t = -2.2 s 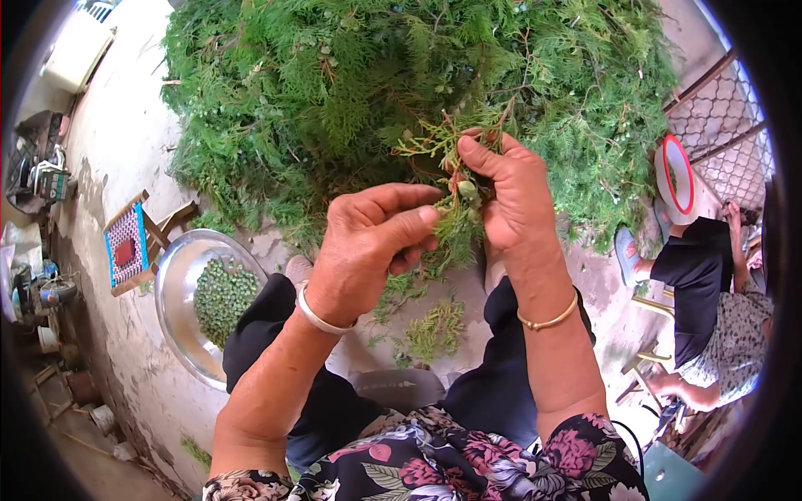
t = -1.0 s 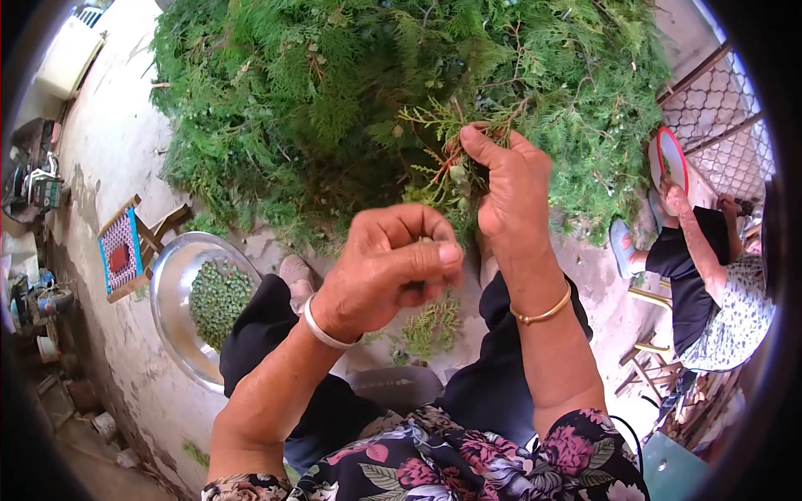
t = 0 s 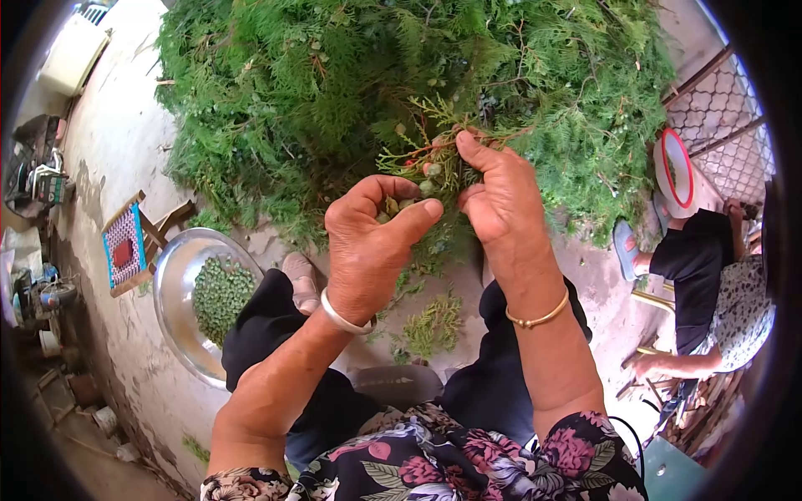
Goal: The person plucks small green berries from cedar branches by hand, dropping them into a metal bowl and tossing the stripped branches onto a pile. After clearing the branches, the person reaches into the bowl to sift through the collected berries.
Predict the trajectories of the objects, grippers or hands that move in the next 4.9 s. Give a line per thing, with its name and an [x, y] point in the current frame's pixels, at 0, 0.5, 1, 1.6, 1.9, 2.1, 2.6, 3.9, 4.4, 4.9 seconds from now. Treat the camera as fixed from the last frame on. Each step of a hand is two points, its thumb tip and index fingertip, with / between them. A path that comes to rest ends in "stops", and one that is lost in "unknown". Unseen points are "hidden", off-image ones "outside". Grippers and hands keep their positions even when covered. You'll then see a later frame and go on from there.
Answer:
green cedar sprig: [449, 150] [435, 157] [438, 149] [447, 153] [446, 152] [440, 156] [453, 162] [424, 161] [425, 164] [445, 136]
handful of green berries: [393, 209] [394, 233] [401, 237] [400, 247] [399, 238] [398, 237] [406, 241] [388, 246] [394, 248] [398, 244]
left hand: [431, 207]/[418, 196] [422, 197]/[420, 204] [417, 195]/[423, 207] [419, 213]/[424, 216] [415, 197]/[419, 202] [409, 193]/[413, 196] [427, 205]/[428, 205] [412, 199]/[417, 203] [425, 211]/[425, 213] [412, 211]/[425, 203]
right hand: [468, 131]/[460, 130] [446, 141]/[449, 145] [457, 131]/[463, 135] [464, 130]/[467, 135] [467, 125]/[466, 132] [462, 129]/[459, 136] [476, 122]/[465, 136] [448, 127]/[434, 138] [445, 130]/[438, 146] [470, 119]/[452, 123]

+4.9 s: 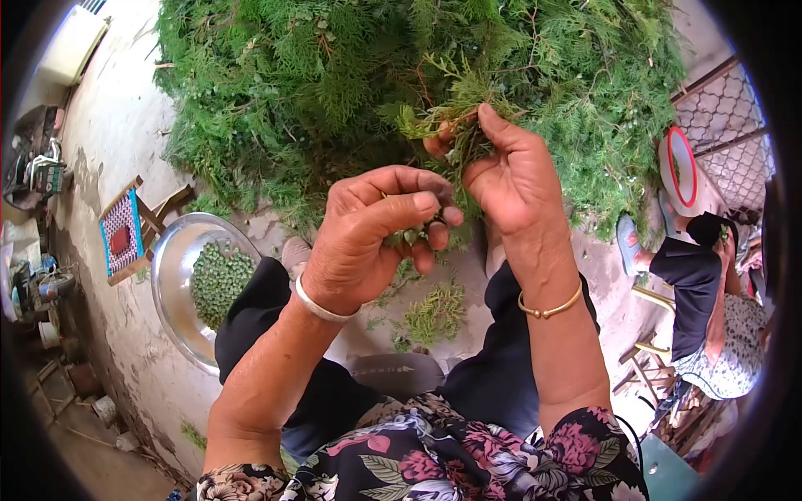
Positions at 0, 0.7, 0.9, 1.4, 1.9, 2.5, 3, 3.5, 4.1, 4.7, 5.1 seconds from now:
green cedar sprig: [461, 120] [445, 148] [463, 139] [465, 149] [463, 157] [445, 174] [426, 159] [431, 155] [434, 160] [428, 172] [434, 166]
handful of green berries: [411, 233] [390, 228] [371, 208] hidden hidden hidden hidden hidden hidden hidden hidden
left hand: [428, 198]/[440, 190] [424, 185]/[426, 181] [382, 169]/[394, 170] [156, 278]/[156, 267] [246, 228]/[248, 211] [354, 183]/[367, 156] [297, 155]/[283, 114] [344, 201]/[348, 129] [351, 208]/[361, 147] [396, 220]/[376, 187] [399, 223]/[391, 223]
right hand: [488, 104]/[468, 107] [467, 118]/[437, 122] [491, 106]/[469, 110] [505, 99]/[489, 96] [501, 92]/[484, 107] [448, 147]/[440, 133] [412, 179]/[420, 162] [428, 174]/[425, 155] [426, 167]/[427, 171] [410, 189]/[415, 186] [415, 177]/[436, 172]

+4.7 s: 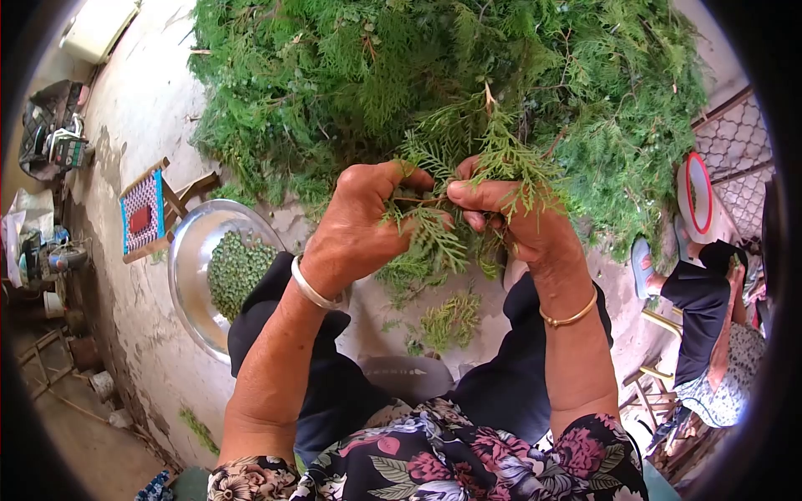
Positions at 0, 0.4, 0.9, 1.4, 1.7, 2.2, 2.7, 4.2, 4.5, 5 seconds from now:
green cedar sprig: [474, 178] [478, 173] [538, 133] [508, 141] [489, 144] [450, 171] [468, 167] [498, 161] [458, 182] [486, 167]
handful of green berries: hidden [414, 240] [436, 255] [417, 190] [415, 189] [412, 190] [407, 208] [419, 207] [415, 224] [429, 225]
left hand: [439, 220]/[423, 188] [445, 222]/[436, 222] [435, 214]/[452, 236] [336, 141]/[439, 156] [354, 148]/[423, 157] [381, 159]/[417, 161] [409, 170]/[427, 171] [405, 165]/[445, 187] [395, 156]/[451, 189] [379, 147]/[449, 193]
right hand: [457, 192]/[460, 190] [461, 181]/[478, 179] [516, 130]/[529, 141] [484, 141]/[473, 136] [467, 161]/[463, 155] [439, 190]/[447, 166] [447, 183]/[448, 175] [468, 171]/[469, 151] [441, 200]/[439, 176] [459, 182]/[465, 155]

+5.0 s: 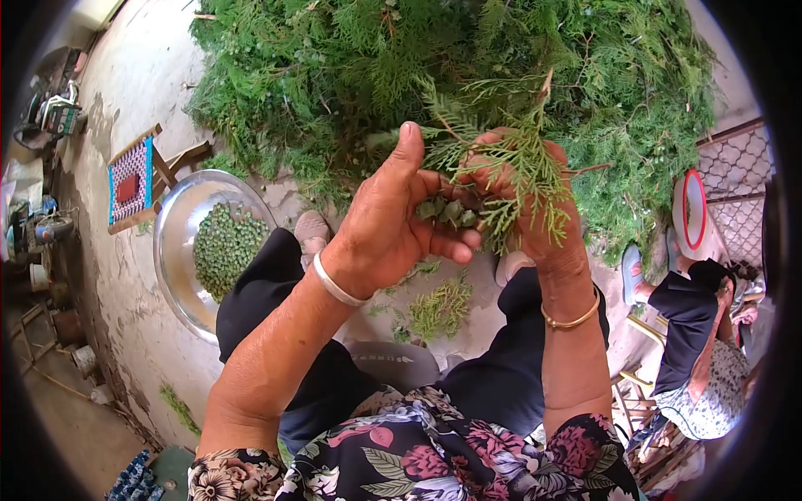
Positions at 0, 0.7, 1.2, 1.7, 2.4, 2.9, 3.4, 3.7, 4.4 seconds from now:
green cedar sprig: [511, 158] [500, 161] [507, 161] [499, 139] [467, 153] [442, 161] [439, 180] [433, 185] [430, 193]
handful of green berries: [447, 212] [451, 211] [442, 215] [427, 182] [178, 282] hidden hidden hidden hidden
left hand: [404, 123]/[468, 180] [419, 135]/[474, 177] [452, 175]/[463, 196] [424, 139]/[442, 151] [168, 278]/[172, 273] [255, 269]/[254, 263] [252, 256]/[251, 257] [240, 245]/[241, 253] [235, 234]/[232, 233]
right hand: [483, 169]/[488, 142] [478, 183]/[481, 167] [487, 181]/[481, 176] [509, 144]/[507, 130] [463, 160]/[470, 147] [440, 174]/[453, 158] [441, 178]/[452, 166] [431, 185]/[448, 178] [428, 198]/[442, 188]

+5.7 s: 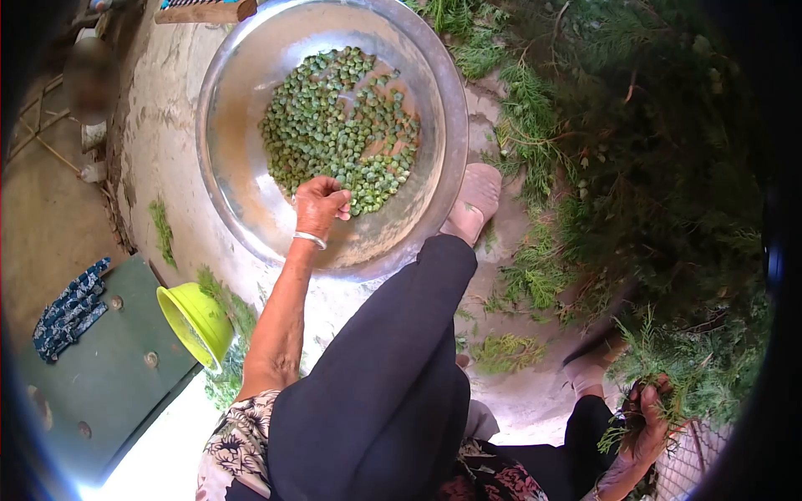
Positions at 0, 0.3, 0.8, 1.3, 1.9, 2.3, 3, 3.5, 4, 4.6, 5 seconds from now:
green cedar sprig: [649, 373] [649, 369] [646, 367] [646, 400] [657, 494] [674, 482] hidden [663, 498] [660, 500] hidden hidden
left hand: [347, 191]/[344, 188] [356, 181]/[353, 168] [318, 166]/[317, 165] [323, 147]/[320, 146] unknown
right hand: [650, 386]/[656, 376] [648, 386]/[654, 373] [646, 386]/[650, 373] [641, 415]/[655, 392] outside/[641, 491] [666, 488]/[676, 473] unknown

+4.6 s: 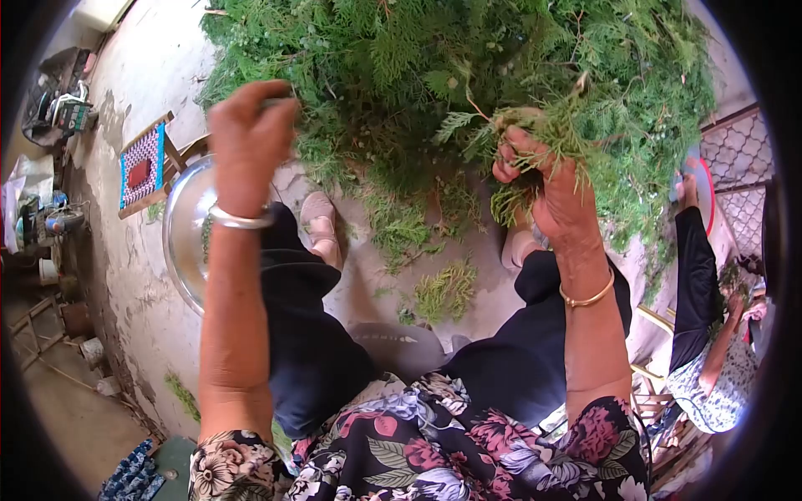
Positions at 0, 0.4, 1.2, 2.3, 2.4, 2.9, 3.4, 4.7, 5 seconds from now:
green cedar sprig: [533, 135] [551, 152] [514, 165] hidden hidden hidden hidden hidden hidden
left hand: [285, 102]/[288, 99] [162, 256]/[140, 247] [512, 223]/[496, 169] [256, 466]/[255, 461] [263, 474]/[263, 471] [375, 262]/[377, 257] [402, 309]/[404, 309] [446, 191]/[442, 179] [449, 183]/[445, 182]
right hand: [521, 130]/[515, 130] [525, 161]/[516, 157] [506, 207]/[493, 181] [498, 188]/[485, 187] [493, 187]/[484, 187] [525, 177]/[513, 184] [576, 151]/[547, 152] [586, 161]/[561, 167] [586, 160]/[565, 159]

